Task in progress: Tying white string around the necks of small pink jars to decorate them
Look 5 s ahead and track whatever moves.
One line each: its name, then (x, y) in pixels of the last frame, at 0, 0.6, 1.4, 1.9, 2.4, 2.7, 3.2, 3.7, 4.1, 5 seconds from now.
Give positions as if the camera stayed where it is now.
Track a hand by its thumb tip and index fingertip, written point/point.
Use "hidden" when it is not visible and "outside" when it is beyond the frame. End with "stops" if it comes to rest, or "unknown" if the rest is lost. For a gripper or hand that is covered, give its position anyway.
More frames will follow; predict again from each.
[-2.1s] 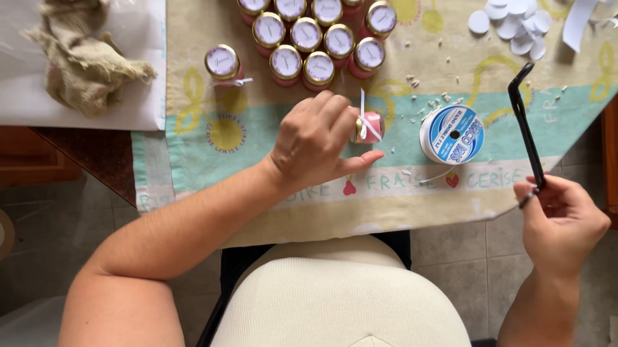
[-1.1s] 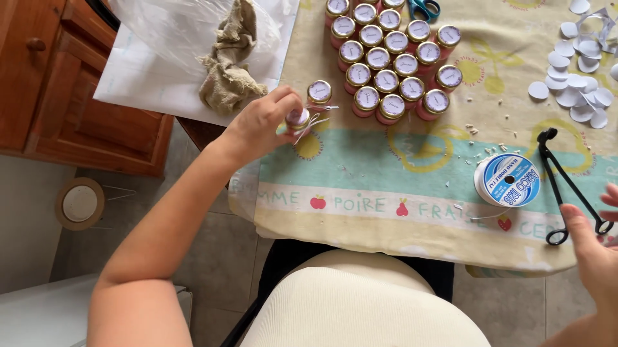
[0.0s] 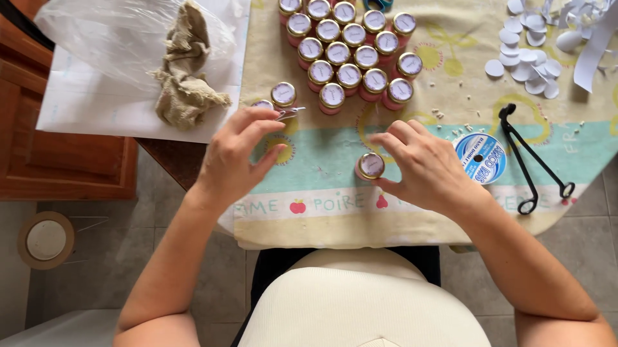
small pink jar with gold lid: (370, 167) (380, 180) stops
black wick trimmer scissors: (528, 159) (528, 159) (528, 159) (528, 159) (528, 159) (528, 159) (535, 158) (538, 158) (541, 224) (489, 222)
piece of thin white ribbon: hidden hidden hidden (482, 214) (468, 241) (428, 224) (381, 247) (425, 211) (402, 197) (401, 203)
left hand: (281, 144)/(286, 126) (362, 202)/(368, 174) (371, 206)/(376, 204) (331, 197)/(338, 196) (394, 205)/(401, 203) (413, 166)/(416, 169) (505, 209)/(508, 216) (493, 146)/(488, 137) (453, 164)/(461, 160) (446, 181)/(473, 161)
right hand: (380, 181)/(374, 142) (392, 199)/(392, 157) (514, 181)/(513, 181) (517, 259)/(528, 260) (486, 296)/(485, 282) (544, 218)/(545, 216) (544, 207)/(567, 176) (554, 197)/(560, 184) (567, 266)/(550, 249) (534, 260)/(491, 255)

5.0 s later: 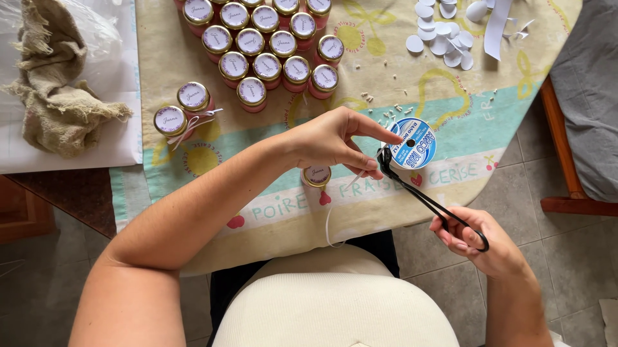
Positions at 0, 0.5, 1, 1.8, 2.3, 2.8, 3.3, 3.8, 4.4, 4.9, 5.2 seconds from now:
black wick trimmer scissors: (425, 200) (427, 195) (421, 192) (456, 108) stops
piece of thin white ribbon: (338, 198) (340, 197) (339, 197) (329, 144) (332, 205) (321, 156) (315, 163) (310, 209) (315, 209) (316, 214) (318, 218)
left hand: (377, 169)/(401, 144) (372, 176)/(402, 138) (371, 177)/(400, 137) (341, 113)/(320, 44) (335, 212)/(344, 195) (297, 155)/(293, 164) (292, 161)/(290, 166) (314, 214)/(315, 214) (319, 229)/(322, 225) (315, 237)/(322, 230) (319, 230)/(317, 223)
right hand: (467, 232)/(432, 229) (470, 225)/(432, 223) (449, 226)/(443, 228) (374, 192)/(388, 146) (330, 196)/(327, 197) (344, 153)/(342, 154) (348, 166)/(346, 168) (320, 208)/(322, 211) (319, 217)/(317, 214) (325, 221)/(319, 223) (328, 218)/(324, 222)

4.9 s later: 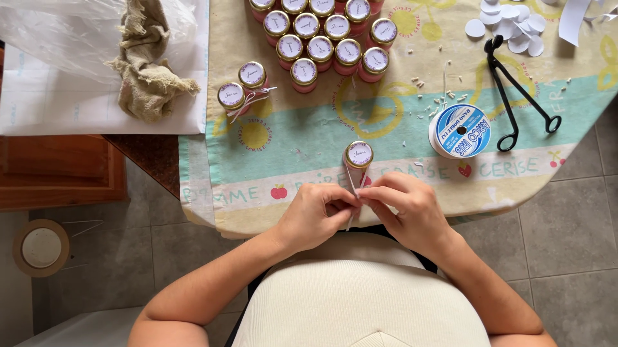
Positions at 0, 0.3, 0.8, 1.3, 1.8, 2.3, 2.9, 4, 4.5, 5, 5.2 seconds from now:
small pink jar with gold lid: (358, 155) (358, 155) (358, 155) (358, 155) (358, 155) (358, 155) (358, 155) (364, 147) (373, 144) (366, 158) (365, 159)
piece of thin white ribbon: (355, 191) (357, 193) (371, 179) (363, 182) (362, 158) (359, 165) (354, 167) (367, 153) (374, 160) (369, 152) (368, 157)
left hand: (353, 212)/(360, 206) (357, 203)/(355, 196) (360, 193)/(374, 189) (356, 185)/(361, 186) (352, 163)/(357, 165) (354, 169)/(352, 169) (347, 168)/(342, 162) (347, 140)/(350, 150) (375, 178)/(372, 182) (357, 162)/(376, 151) (364, 164)/(377, 144)
right hand: (363, 196)/(358, 197) (367, 192)/(362, 196) (368, 190)/(369, 198) (367, 187)/(367, 192) (368, 164)/(366, 167) (365, 164)/(364, 168) (368, 167)/(367, 168) (386, 159)/(389, 165) (376, 167)/(376, 173) (371, 158)/(374, 165) (369, 156)/(374, 159)

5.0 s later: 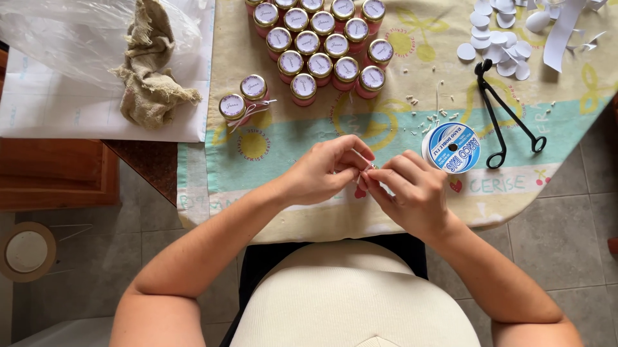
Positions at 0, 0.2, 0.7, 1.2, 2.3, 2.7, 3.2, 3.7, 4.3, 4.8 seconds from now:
small pink jar with gold lid: (365, 170) (363, 171) (364, 173) (361, 167) (358, 152) (358, 155) (359, 161) (354, 165) stops
piece of thin white ribbon: (367, 164) (365, 169) (364, 170) (362, 168) (360, 156) (359, 159) (360, 146) (360, 157) (353, 152) (349, 156)
left hand: (355, 173)/(374, 163) (361, 175)/(374, 156) (360, 168)/(372, 160) (354, 166)/(358, 168) (335, 157)/(332, 162) (337, 138)/(335, 131) (353, 167)/(354, 150) (348, 165)/(350, 145) (354, 157)/(355, 155) (341, 155)/(346, 148)
right hand: (369, 170)/(371, 176) (367, 168)/(372, 171) (372, 170)/(378, 175) (372, 167)/(377, 168) (389, 156)/(394, 164) (378, 178)/(383, 172) (364, 174)/(366, 149) (381, 157)/(384, 161) (358, 159)/(355, 155) (355, 159)/(355, 152)

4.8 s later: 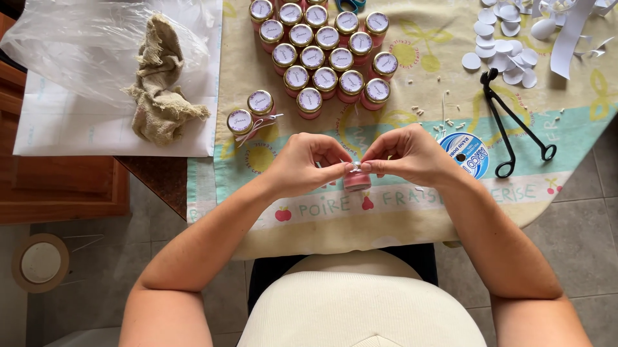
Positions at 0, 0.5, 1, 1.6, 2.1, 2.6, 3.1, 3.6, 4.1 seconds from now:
left hand: (348, 168)/(352, 161) (352, 174)/(354, 163) (344, 169)/(354, 159) (341, 167)/(341, 164) (356, 177)/(354, 173) (344, 155)/(343, 158) (343, 154)/(350, 146) (347, 169)/(352, 181) (350, 175)/(344, 158)
right hand: (362, 171)/(361, 164) (356, 173)/(357, 167) (359, 170)/(358, 165) (356, 174)/(356, 171) (359, 172)/(358, 171) (359, 176)/(358, 174) stops

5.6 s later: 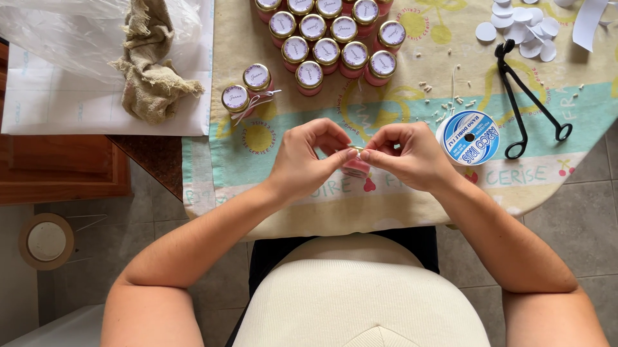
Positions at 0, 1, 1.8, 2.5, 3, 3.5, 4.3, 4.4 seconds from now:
small pink jar with gold lid: (355, 164) (355, 165) (365, 171) (367, 179) (368, 179) (370, 172) (362, 163) (361, 164)
left hand: (356, 154)/(351, 145) (344, 153)/(337, 134) (356, 154)/(348, 160) (354, 169)/(350, 168) (359, 172)/(351, 168) (356, 156)/(350, 158) (358, 166)/(357, 167) (359, 168)/(357, 170)
right hand: (363, 157)/(366, 156) (357, 182)/(362, 131) (367, 180)/(369, 155) (368, 185)/(368, 158) (370, 187)/(368, 160) (370, 184)/(374, 154) (362, 175)/(360, 167) (362, 177)/(361, 168)

